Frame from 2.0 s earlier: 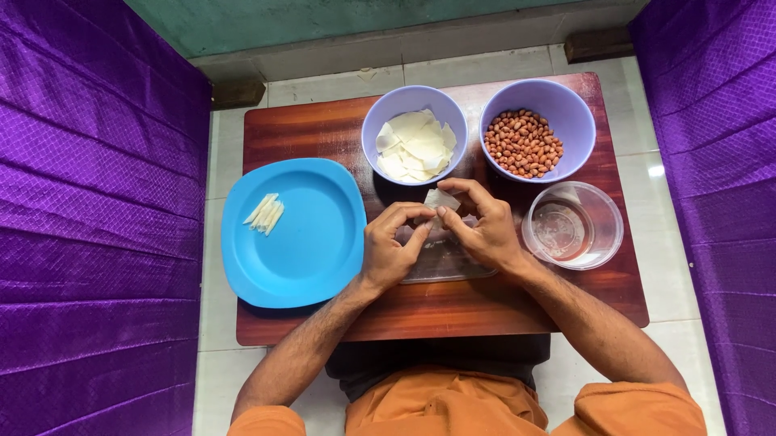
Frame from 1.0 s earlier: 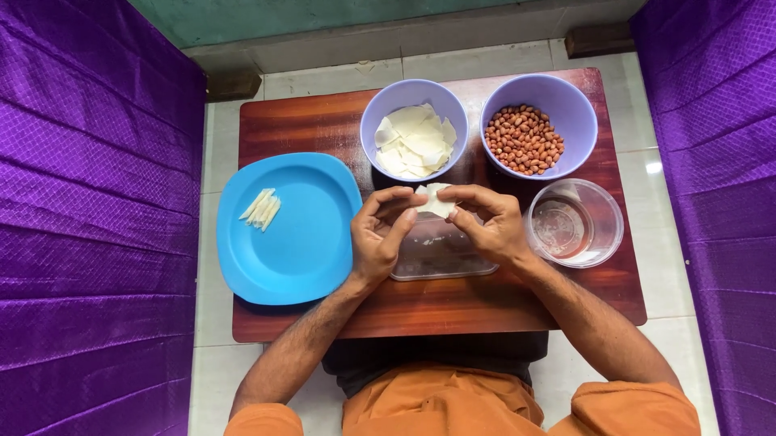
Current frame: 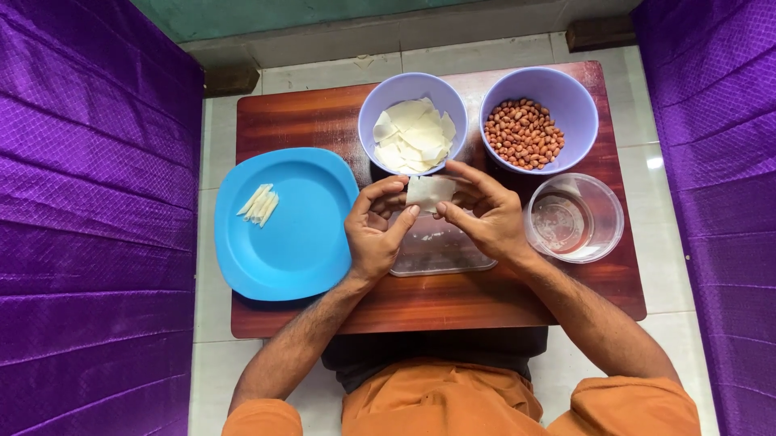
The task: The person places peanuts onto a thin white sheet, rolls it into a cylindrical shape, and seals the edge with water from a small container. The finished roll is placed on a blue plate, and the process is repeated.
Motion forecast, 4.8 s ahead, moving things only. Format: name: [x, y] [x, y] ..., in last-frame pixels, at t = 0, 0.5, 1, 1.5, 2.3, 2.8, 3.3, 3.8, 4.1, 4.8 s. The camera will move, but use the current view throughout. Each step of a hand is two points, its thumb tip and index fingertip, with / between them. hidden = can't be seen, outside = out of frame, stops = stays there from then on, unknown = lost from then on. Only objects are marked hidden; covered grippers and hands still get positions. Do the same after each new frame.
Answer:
thin white pastry sheet: [429, 193] [427, 202] [426, 205] [431, 207] [440, 188] [439, 198] [446, 200] [439, 204] [437, 202] [425, 188]
left hand: [419, 206]/[401, 185] [432, 213]/[405, 180] [415, 203]/[402, 182] [430, 215]/[417, 198] [438, 222]/[427, 206] [430, 212]/[414, 183] [434, 216]/[420, 189] [430, 216]/[418, 191] [435, 215]/[428, 197] [425, 209]/[425, 200]
right hand: [441, 208]/[449, 160] [438, 215]/[440, 170] [439, 208]/[433, 199] [447, 205]/[437, 200] [452, 201]/[454, 186] [444, 210]/[451, 177] [440, 214]/[445, 178] [449, 202]/[450, 179] [442, 207]/[441, 179] [443, 209]/[432, 202]

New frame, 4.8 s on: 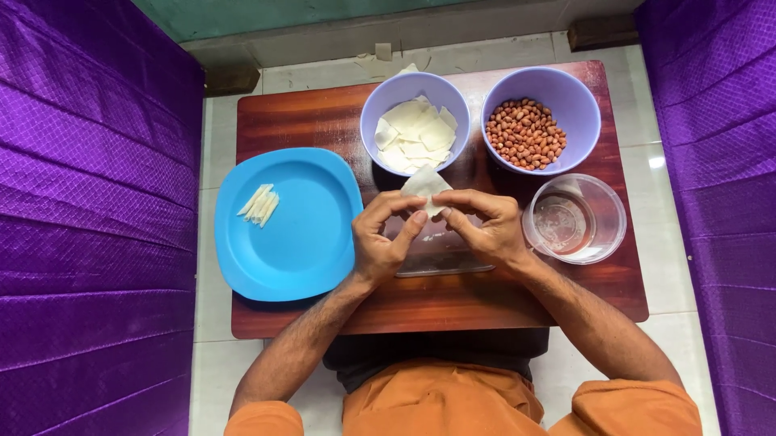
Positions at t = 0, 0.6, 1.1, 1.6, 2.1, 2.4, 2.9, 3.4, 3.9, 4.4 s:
thin white pastry sheet: [426, 189] [436, 196] [432, 198] [435, 204] [434, 207] [434, 208] [433, 209] [429, 209] [435, 226] [424, 220]
right hand: [443, 210]/[433, 203] [431, 224]/[423, 207] [441, 212]/[437, 199] [450, 203]/[456, 177] [435, 215]/[442, 185] [447, 203]/[455, 176] [437, 216]/[443, 180] [445, 206]/[452, 176] [437, 215]/[443, 178] [435, 221]/[437, 185]

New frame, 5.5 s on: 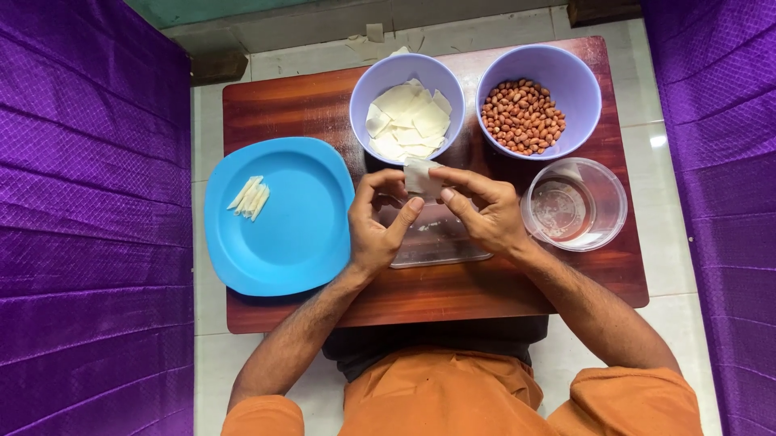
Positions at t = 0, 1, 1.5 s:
thin white pastry sheet: [422, 178] [430, 197] [431, 199]
left hand: [422, 200]/[403, 176] [426, 207]/[400, 170] [429, 212]/[425, 198]
right hand: [445, 191]/[433, 172] [443, 194]/[447, 166] [435, 205]/[440, 168]

